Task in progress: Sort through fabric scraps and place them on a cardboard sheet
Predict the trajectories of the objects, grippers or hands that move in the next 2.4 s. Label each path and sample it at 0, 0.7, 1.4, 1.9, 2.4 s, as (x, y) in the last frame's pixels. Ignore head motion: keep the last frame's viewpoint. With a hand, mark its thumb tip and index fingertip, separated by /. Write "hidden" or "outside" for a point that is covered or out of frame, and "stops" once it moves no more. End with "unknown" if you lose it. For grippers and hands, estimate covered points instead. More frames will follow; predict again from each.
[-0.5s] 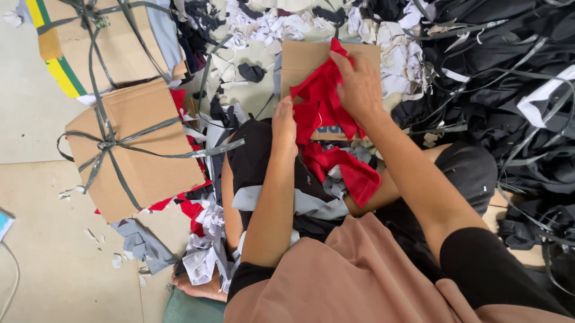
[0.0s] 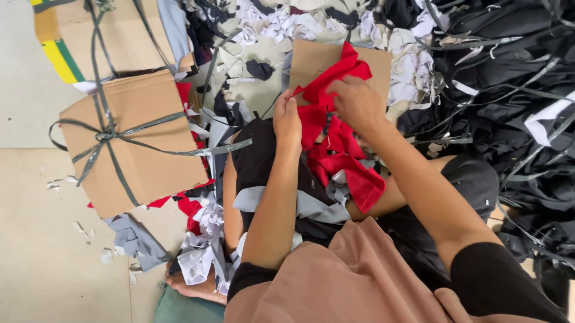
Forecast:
red fabric scrap: (334, 77) (353, 81) (350, 91) (319, 62) (340, 83)
left hand: (291, 98)/(288, 90) (311, 111)/(322, 102) (298, 106)/(304, 84) (282, 93)/(272, 57) (328, 129)/(316, 100)
right hand: (337, 101)/(333, 94) (372, 71)/(371, 69) (371, 65)/(363, 54) (349, 32)/(333, 29) (373, 74)/(373, 68)

